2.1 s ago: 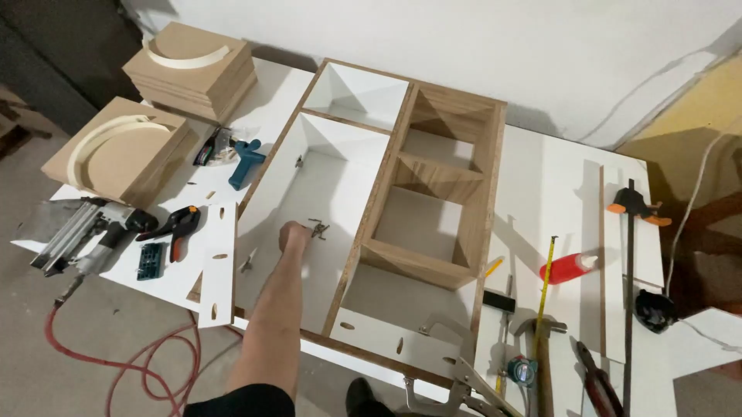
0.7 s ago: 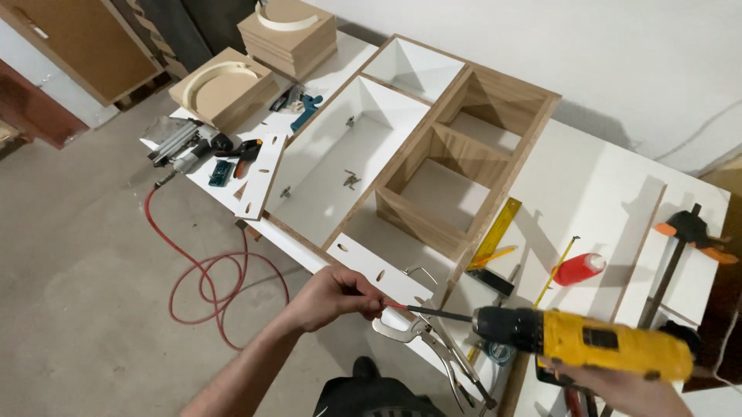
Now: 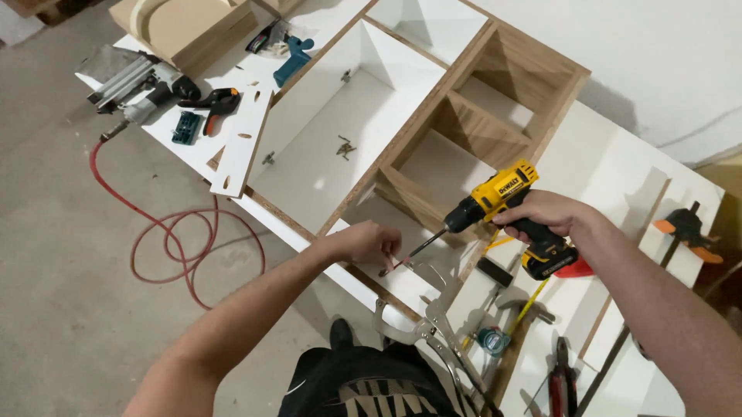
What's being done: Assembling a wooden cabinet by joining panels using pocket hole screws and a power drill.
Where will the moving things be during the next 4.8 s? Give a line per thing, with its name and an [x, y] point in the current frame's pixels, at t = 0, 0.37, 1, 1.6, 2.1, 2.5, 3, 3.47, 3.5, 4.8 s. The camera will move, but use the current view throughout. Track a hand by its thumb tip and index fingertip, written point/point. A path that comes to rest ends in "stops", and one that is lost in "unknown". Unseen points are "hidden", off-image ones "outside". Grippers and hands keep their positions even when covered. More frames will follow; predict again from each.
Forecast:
yellow cordless drill: [502, 193] [481, 180] [475, 181] [467, 178] [470, 180] [468, 180] [468, 180] [469, 184] [469, 184] [465, 179]
left hand: [388, 271]/[392, 257] [388, 266]/[392, 250] [384, 274]/[373, 251] [368, 274]/[374, 237] [362, 268]/[367, 233] [362, 268]/[363, 236] [362, 267]/[363, 235] [362, 266]/[363, 236] [362, 265]/[363, 236] [376, 274]/[365, 240]
right hand: [493, 222]/[504, 225] [474, 208]/[489, 213] [470, 206]/[486, 209] [463, 206]/[479, 209] [469, 210]/[469, 215] [469, 210]/[470, 214] [467, 212]/[473, 215] [467, 215]/[473, 217] [467, 214]/[473, 217] [461, 213]/[466, 217]

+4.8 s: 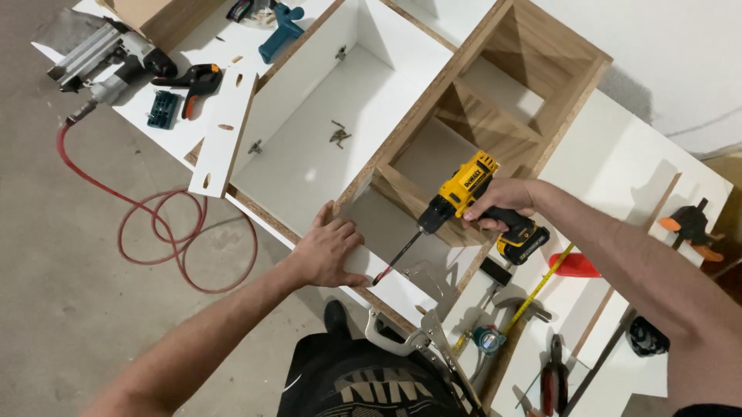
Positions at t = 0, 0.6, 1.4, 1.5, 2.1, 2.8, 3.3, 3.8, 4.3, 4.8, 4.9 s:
yellow cordless drill: [468, 185] [469, 192] [485, 192] [506, 187] [582, 256] [478, 256] [470, 276] [495, 242] [486, 193] [477, 193] [476, 193]
left hand: [370, 286]/[359, 247] [371, 285]/[360, 247] [369, 287]/[360, 246] [368, 287]/[361, 247] [360, 280]/[361, 241] [422, 245]/[432, 209] [413, 261]/[420, 245] [402, 255]/[409, 200] [337, 264]/[349, 227] stops
right hand: [463, 223]/[467, 226] [462, 226]/[474, 228] [475, 227]/[492, 229] [488, 226]/[503, 226] [531, 259]/[534, 242] [448, 254]/[460, 265] [442, 277]/[455, 280] [463, 263]/[472, 251] [476, 230]/[492, 233] [469, 228]/[485, 229] [468, 227]/[479, 229]

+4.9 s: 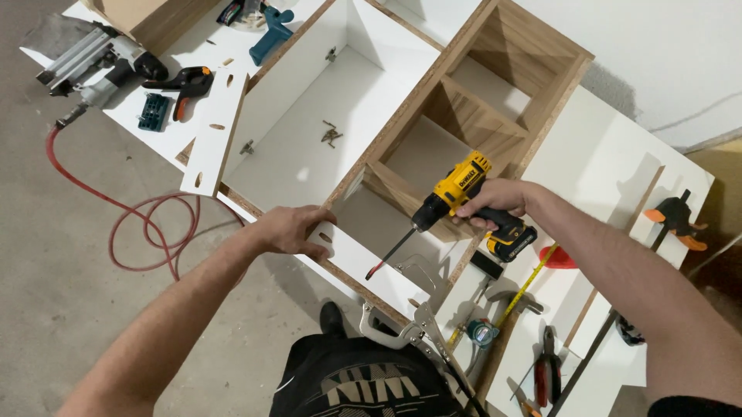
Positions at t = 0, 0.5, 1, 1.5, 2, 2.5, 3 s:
yellow cordless drill: [461, 184] [453, 177] [452, 176] [465, 183] [594, 222] [562, 405] [541, 387]
left hand: [326, 255]/[335, 222] [326, 256]/[335, 224] [325, 256]/[333, 225] [342, 299]/[359, 287] [329, 281]/[333, 270] [318, 272]/[314, 259] [321, 271]/[317, 265]
right hand: [455, 218]/[466, 220] [450, 213]/[455, 214] [446, 214]/[463, 213] [457, 218]/[466, 225] [543, 246]/[551, 258] [553, 386]/[571, 387] [551, 416]/[542, 360]

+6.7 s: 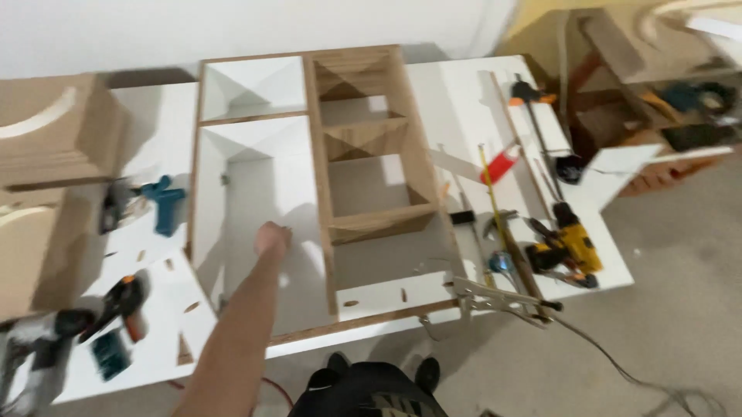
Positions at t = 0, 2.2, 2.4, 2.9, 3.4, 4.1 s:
yellow cordless drill: [575, 246] [558, 331] [542, 323] [508, 292] [490, 285] [480, 289]
small pocket hole screw: hidden [390, 354] [383, 335] [372, 308] [363, 309] hidden
left hand: [278, 241]/[273, 241] [392, 352]/[391, 352] [384, 334]/[385, 337] [374, 311]/[372, 310] [364, 312]/[360, 315] [348, 318]/[339, 328]
right hand: [489, 390]/[490, 389] [537, 357]/[545, 335] [533, 376]/[516, 352] [491, 316]/[486, 319] [474, 312]/[471, 312] [465, 314]/[459, 322]

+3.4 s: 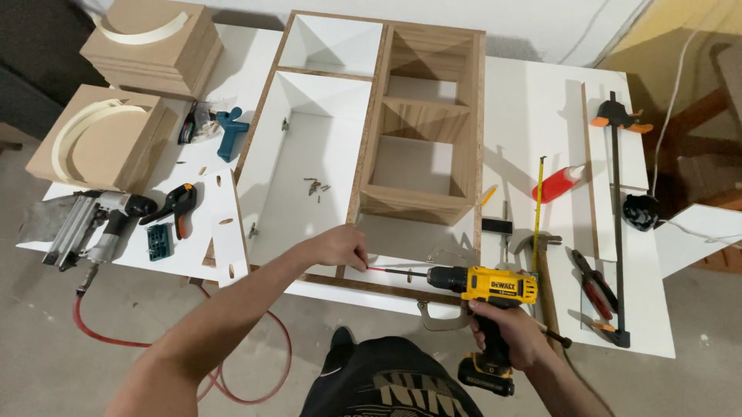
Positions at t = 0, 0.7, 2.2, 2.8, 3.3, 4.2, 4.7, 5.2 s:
yellow cordless drill: [499, 288] [487, 289] [481, 287] [478, 287] [478, 287] [714, 394] [614, 302] [596, 277]
left hand: [367, 270]/[362, 272] [349, 269]/[338, 275] [349, 272]/[341, 275] [350, 271]/[337, 276] [350, 271]/[336, 275] [349, 260]/[333, 273] [347, 251]/[336, 268] [336, 264]/[332, 262]
right hand: [470, 305]/[468, 306] [461, 305]/[453, 311] [450, 306]/[458, 316] [449, 304]/[447, 315] [450, 303]/[444, 310] [650, 345]/[661, 336] [593, 287]/[595, 291] [592, 273]/[573, 263]

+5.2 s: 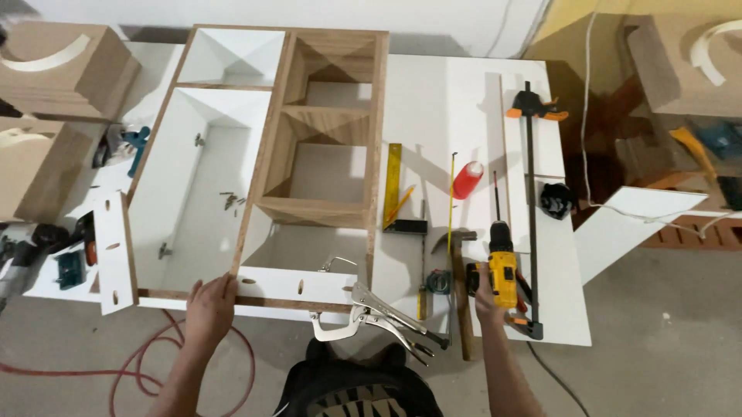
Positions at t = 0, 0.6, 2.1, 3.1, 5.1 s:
metal locking C-clamp: [359, 306] [364, 307] [370, 317] [284, 128] [297, 121]
left hand: [231, 284]/[233, 281] [266, 296]/[258, 274] [414, 344]/[387, 324] [310, 131]/[305, 122] [242, 195]/[240, 201]
right hand: [506, 271]/[485, 263] [416, 350]/[416, 343] [395, 377]/[404, 365] unknown

